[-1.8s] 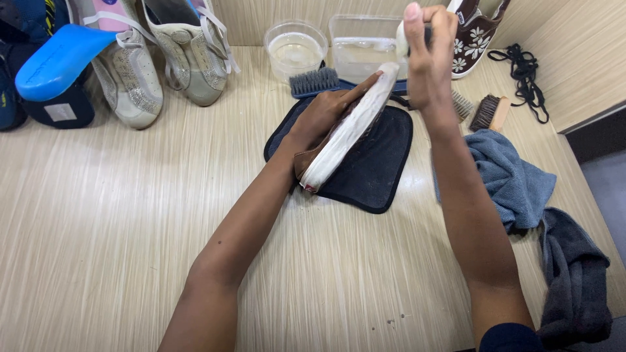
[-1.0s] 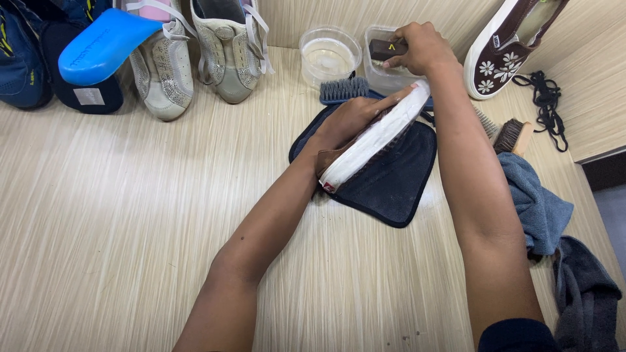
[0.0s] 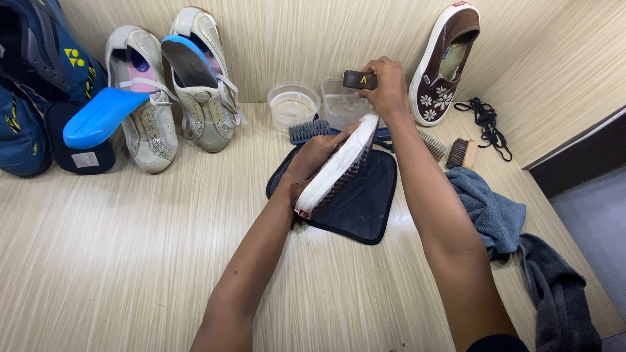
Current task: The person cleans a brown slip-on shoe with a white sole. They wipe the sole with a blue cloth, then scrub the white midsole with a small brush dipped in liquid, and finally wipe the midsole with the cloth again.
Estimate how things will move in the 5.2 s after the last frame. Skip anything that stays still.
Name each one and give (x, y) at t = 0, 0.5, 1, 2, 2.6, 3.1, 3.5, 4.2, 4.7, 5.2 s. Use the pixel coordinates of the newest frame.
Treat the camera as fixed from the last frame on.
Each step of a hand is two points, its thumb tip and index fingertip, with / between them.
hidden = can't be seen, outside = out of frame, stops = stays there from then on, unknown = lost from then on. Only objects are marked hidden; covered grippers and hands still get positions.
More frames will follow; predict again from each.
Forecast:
brown slip-on shoe with white sole: (335, 167) (335, 168) (334, 166) (340, 169) (338, 178) (327, 179) (331, 193) (323, 202) (332, 200) (327, 201)
small dark-handled brush with white bristles: (361, 80) (349, 91) (362, 75) (335, 187) (359, 185) (395, 152) (357, 188) (345, 191) (370, 159) (353, 169)
left hand: (332, 148)/(359, 123) (348, 154)/(360, 122) (345, 152)/(357, 122) (353, 151)/(365, 137) (360, 162)/(373, 135) (346, 157)/(356, 136) (355, 165)/(360, 162) (354, 179)/(354, 176) (354, 174)/(353, 173) (355, 172)/(353, 175)
right hand: (353, 97)/(363, 74) (352, 105)/(350, 85) (360, 87)/(362, 62) (320, 201)/(322, 186) (344, 195)/(354, 182) (404, 147)/(404, 148) (343, 195)/(347, 178) (326, 197)/(333, 182) (357, 167)/(368, 164) (340, 177)/(345, 170)

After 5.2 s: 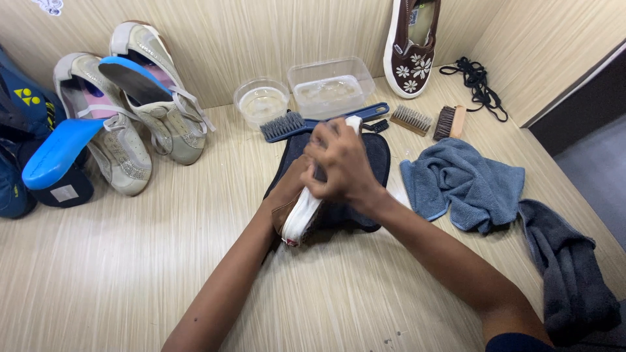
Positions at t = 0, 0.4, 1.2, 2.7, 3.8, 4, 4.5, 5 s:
brown slip-on shoe with white sole: (308, 196) (310, 196) (314, 201) (329, 177) (313, 204) (322, 193) (319, 195) (317, 196)
small dark-handled brush with white bristles: (322, 161) (333, 159) (339, 156) (302, 241) (332, 203) (352, 155) (344, 189) (330, 211)
left hand: (332, 162)/(332, 164) (334, 158)/(333, 164) (330, 168)/(340, 159) (332, 170)/(339, 137) (336, 174)/(342, 147) (331, 174)/(341, 136) (334, 174)/(344, 141) (332, 167)/(344, 129)
right hand: (309, 172)/(315, 163) (321, 171)/(326, 159) (326, 169)/(335, 160) (291, 255)/(293, 237) (318, 214)/(323, 200) (341, 168)/(348, 159) (329, 203)/(333, 192) (315, 222)/(319, 212)

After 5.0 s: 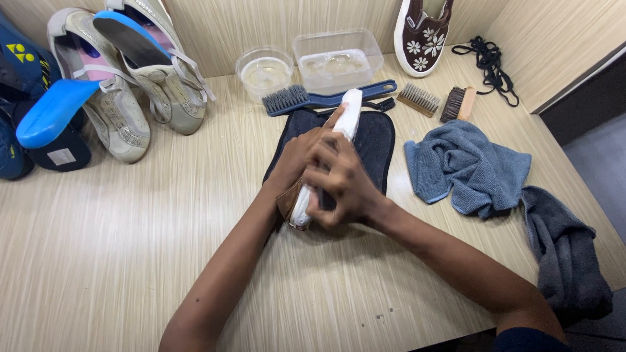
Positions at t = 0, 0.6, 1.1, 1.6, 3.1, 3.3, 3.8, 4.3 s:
small dark-handled brush with white bristles: (326, 188) (323, 182) (345, 142) (338, 165) (356, 127) (366, 112) (375, 98) (369, 96)
left hand: (330, 145)/(344, 105) (334, 149)/(340, 133) (331, 150)/(340, 125) (324, 150)/(331, 136) (325, 148)/(340, 122) (329, 154)/(343, 112) (321, 154)/(344, 116) (321, 153)/(342, 115)
right hand: (310, 199)/(315, 189) (309, 195)/(315, 183) (331, 153)/(338, 144) (323, 178)/(328, 166) (339, 155)/(346, 136) (352, 126)/(354, 117) (370, 99)/(367, 98) (359, 82)/(357, 96)

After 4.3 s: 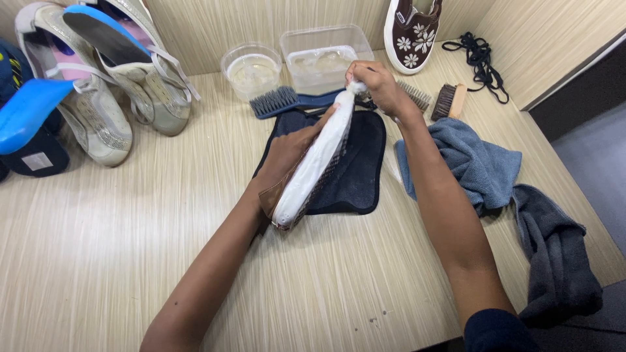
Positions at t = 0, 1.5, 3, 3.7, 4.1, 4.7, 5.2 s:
small dark-handled brush with white bristles: (362, 88) (364, 81) (366, 89) (367, 87) (355, 90) (352, 81) (344, 96)
right hand: (352, 73)/(350, 87) (345, 93)/(357, 85) (354, 98)/(354, 94) (353, 93)/(356, 92) (340, 101)/(343, 82) (337, 94)/(341, 80) (321, 119)/(328, 107)

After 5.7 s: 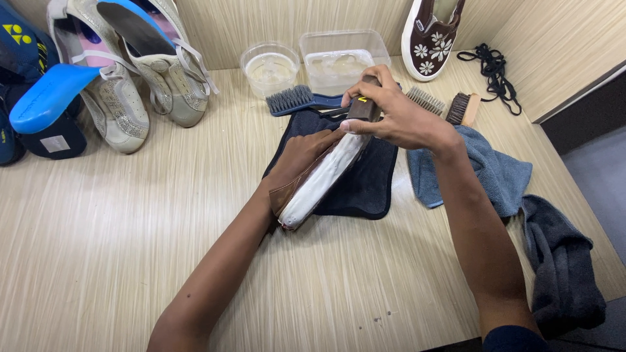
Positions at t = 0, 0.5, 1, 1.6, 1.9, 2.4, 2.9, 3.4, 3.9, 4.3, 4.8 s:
small dark-handled brush with white bristles: (364, 103) (367, 102) (377, 94) (378, 98) (387, 98) (390, 97) (375, 95) (384, 99) (377, 106) (378, 101) (384, 109)
right hand: (340, 126)/(342, 111) (350, 109)/(351, 106) (359, 97)/(362, 100) (362, 100)/(362, 107) (375, 98)/(377, 107) (376, 95)/(380, 100) (352, 93)/(361, 92) (358, 117)/(368, 102) (352, 134)/(359, 115) (354, 130)/(362, 113) (360, 134)/(367, 119)

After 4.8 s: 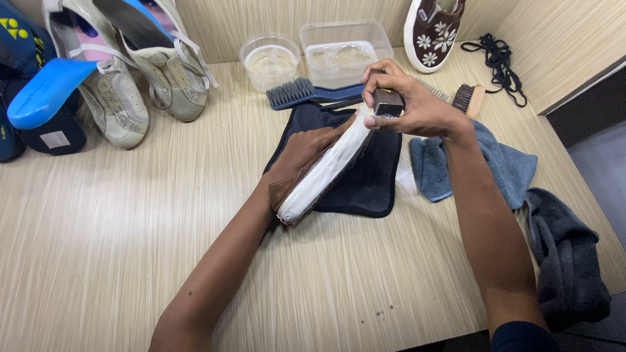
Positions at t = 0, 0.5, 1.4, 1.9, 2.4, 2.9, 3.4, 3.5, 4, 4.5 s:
small dark-handled brush with white bristles: (387, 100) (391, 91) (394, 93) (392, 89) (386, 90) (394, 88) (391, 99) (396, 86) (393, 92) (400, 98)
right hand: (363, 125)/(369, 110) (362, 107)/(375, 96) (367, 107)/(376, 100) (369, 86)/(376, 91) (382, 71)/(377, 91) (381, 83)/(380, 91) (389, 98)/(385, 103) (380, 85)/(380, 90) (384, 92)/(384, 99) (401, 87)/(394, 99)

